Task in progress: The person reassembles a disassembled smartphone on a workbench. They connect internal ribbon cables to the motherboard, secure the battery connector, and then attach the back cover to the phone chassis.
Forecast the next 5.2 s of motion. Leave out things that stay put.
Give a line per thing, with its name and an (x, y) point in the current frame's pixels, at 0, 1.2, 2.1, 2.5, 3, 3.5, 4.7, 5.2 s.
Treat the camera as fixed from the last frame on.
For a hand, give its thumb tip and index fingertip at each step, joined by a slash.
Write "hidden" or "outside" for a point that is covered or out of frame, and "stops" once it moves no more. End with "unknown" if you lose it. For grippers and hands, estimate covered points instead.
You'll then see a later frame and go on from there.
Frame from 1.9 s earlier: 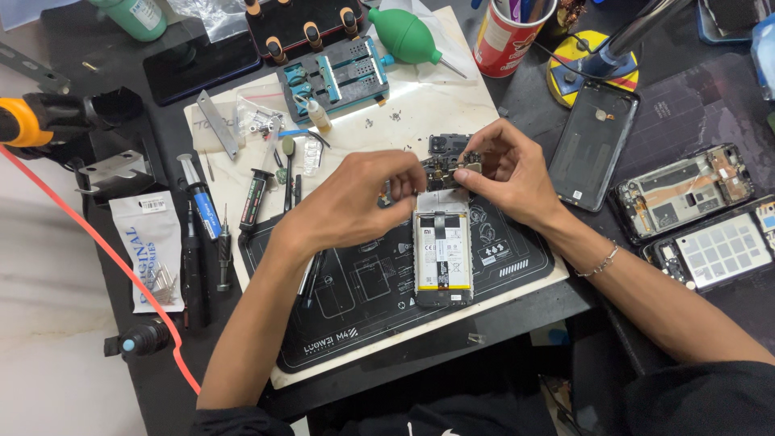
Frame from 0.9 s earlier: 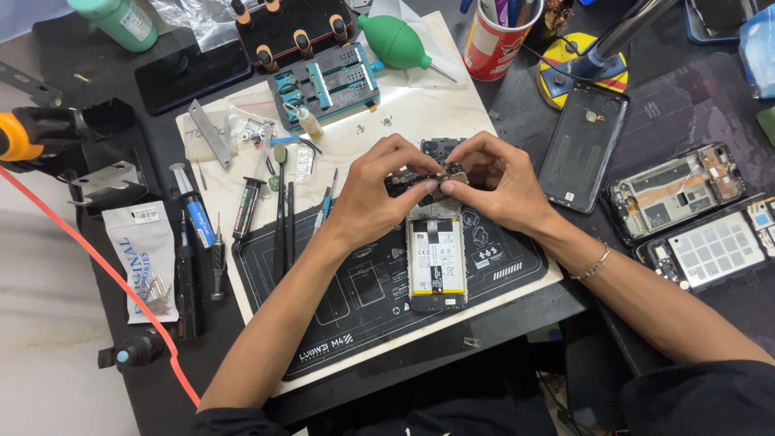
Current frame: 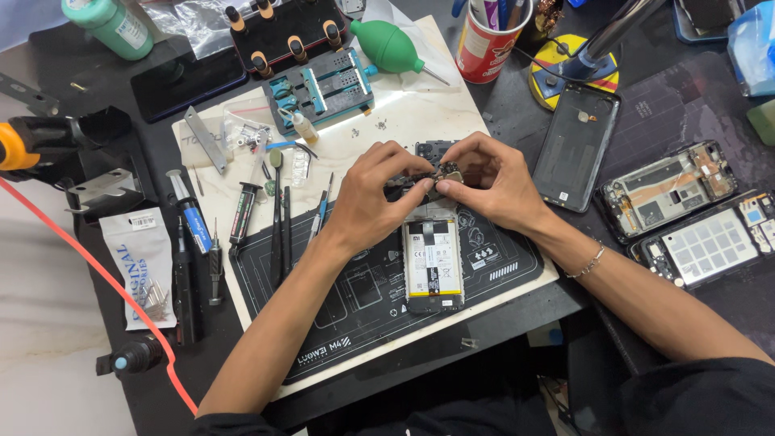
small camera module with flex connector: hidden hidden hidden (398, 183) (393, 166) hidden hidden hidden
left hand: (427, 185)/(426, 172) (428, 188)/(424, 180) (384, 182)/(391, 173) (388, 187)/(388, 182) (390, 172)/(389, 160) (404, 176)/(414, 167) (414, 184)/(413, 174) (412, 188)/(410, 153)
right hand: (442, 188)/(446, 162) (440, 189)/(442, 164) (450, 174)/(457, 147) (449, 174)/(456, 148) (450, 176)/(456, 146) (462, 186)/(461, 183) (457, 188)/(457, 191) (454, 195)/(456, 197)

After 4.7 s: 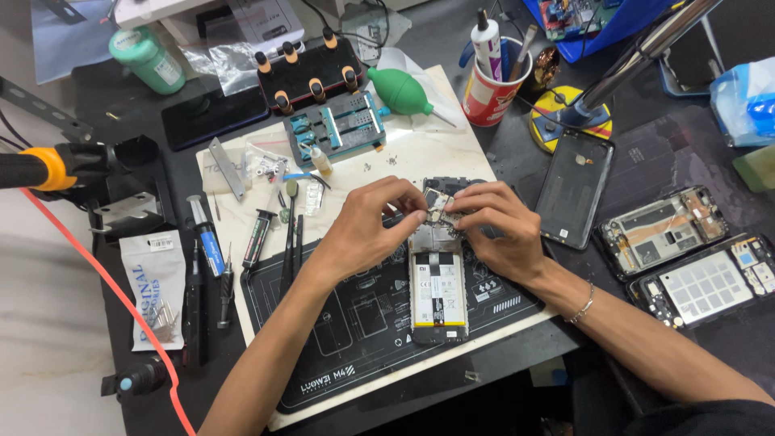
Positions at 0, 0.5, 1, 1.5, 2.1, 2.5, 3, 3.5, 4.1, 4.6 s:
phone motherboard: (441, 210) (435, 212) (434, 211) (435, 212) (432, 218) (432, 216) (434, 218) (449, 200) (442, 201) (424, 184)
left hand: (421, 216)/(420, 207) (419, 220)/(418, 187) (422, 219)/(428, 188) (426, 225)/(427, 194) (423, 230)/(429, 201) (422, 229)/(430, 196) (419, 230)/(426, 188) (419, 214)/(426, 190) (426, 210)/(419, 202) (405, 186)/(400, 182)
right hand: (461, 221)/(461, 224) (457, 228)/(460, 229) (457, 225)/(463, 230) (457, 226)/(464, 232) (454, 232)/(463, 234) (453, 227)/(465, 233) (455, 225)/(463, 231) (456, 204)/(470, 191) (447, 215)/(453, 186) (464, 196)/(465, 155)

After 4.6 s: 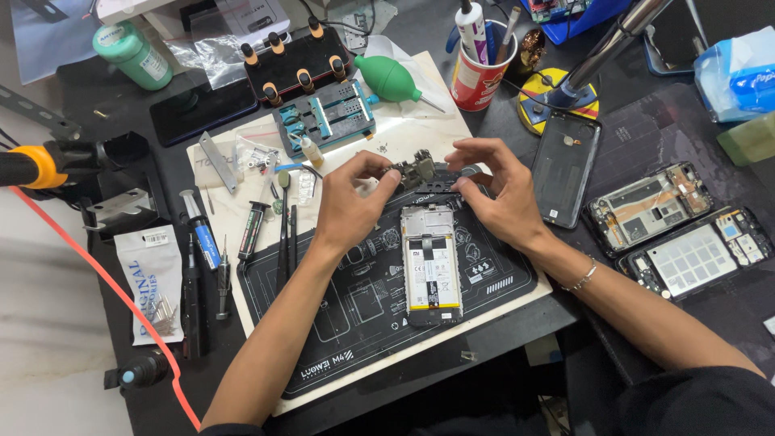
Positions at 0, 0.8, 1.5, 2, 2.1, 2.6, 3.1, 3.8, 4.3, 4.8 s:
phone motherboard: (415, 172) (431, 210) stops
left hand: (397, 175)/(392, 172) (414, 208)/(415, 195) (413, 216)/(411, 203) (422, 218)/(427, 203) (421, 217)/(425, 206) (421, 216)/(419, 208) (409, 200)/(411, 191) (413, 209)/(413, 202) stops
right hand: (456, 182)/(455, 142) (445, 235)/(441, 191) (451, 240)/(437, 197) (451, 243)/(438, 202) (451, 241)/(438, 201) (448, 238)/(441, 203) (447, 239)/(440, 201) (446, 240)/(446, 200) stops

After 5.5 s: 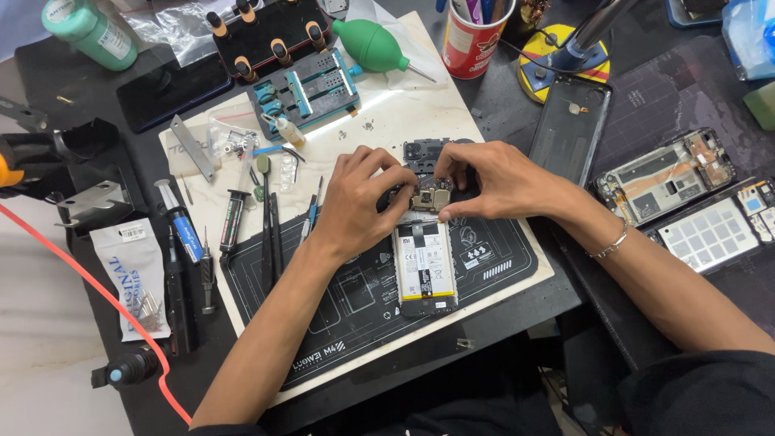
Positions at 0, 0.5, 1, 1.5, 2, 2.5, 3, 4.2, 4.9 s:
left hand: (409, 193)/(410, 183) (406, 196)/(410, 183) (411, 194)/(409, 178) (409, 198)/(411, 186) (409, 200)/(408, 189) (390, 176)/(398, 175) (394, 186)/(394, 185) (392, 193)/(391, 189) (387, 192)/(390, 191)
right hand: (443, 223)/(445, 180) (444, 219)/(441, 180) (444, 219)/(442, 183) (445, 210)/(437, 184) (445, 210)/(433, 187) (447, 204)/(438, 180) (446, 207)/(429, 175) (448, 221)/(428, 186) (448, 222)/(435, 187)

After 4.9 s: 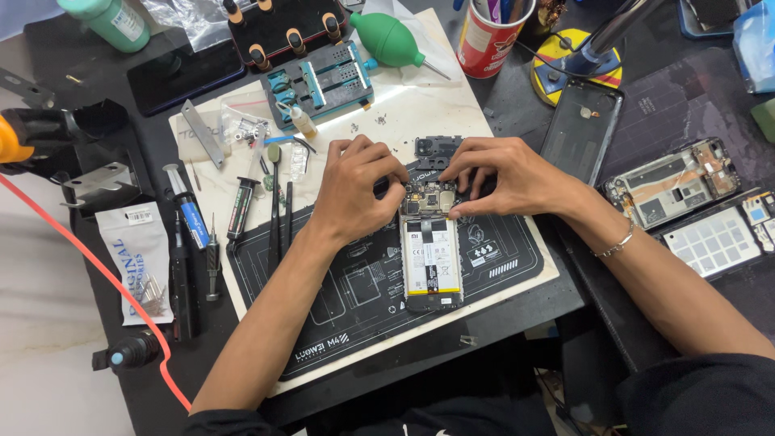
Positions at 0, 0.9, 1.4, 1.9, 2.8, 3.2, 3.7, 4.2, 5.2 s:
black plastic motherboard cover: (437, 149) (437, 149) (437, 149) (437, 149) (437, 149) (437, 149) (437, 149) (437, 149) (428, 175)
left hand: (395, 184)/(398, 184) (403, 188)/(401, 186) (395, 188)/(401, 184) (396, 186)/(402, 187) (399, 199)/(404, 183) (405, 205)/(408, 182) (411, 215)/(404, 185) (409, 212)/(401, 188) (395, 178)/(401, 153)
right hand: (455, 217)/(443, 181) (454, 215)/(444, 179) (450, 217)/(447, 181) (450, 217)/(444, 182) (451, 217)/(443, 178) (448, 215)/(446, 180) (444, 208)/(445, 181) (446, 212)/(450, 185) (447, 198)/(443, 158)

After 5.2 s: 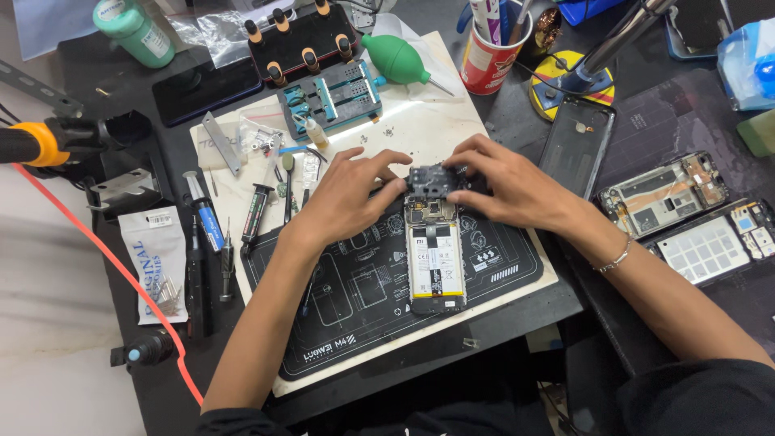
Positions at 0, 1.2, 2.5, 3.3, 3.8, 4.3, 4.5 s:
black plastic motherboard cover: (434, 182) (429, 203) stops
left hand: (402, 184)/(409, 161) (405, 210)/(406, 192) (414, 221)/(409, 192) (384, 186)/(399, 181) (329, 221)/(315, 215) (333, 223)/(319, 204) (336, 224)/(322, 194)
right hand: (451, 203)/(448, 166) (450, 222)/(442, 183) (458, 218)/(433, 192) (451, 222)/(433, 192) stops

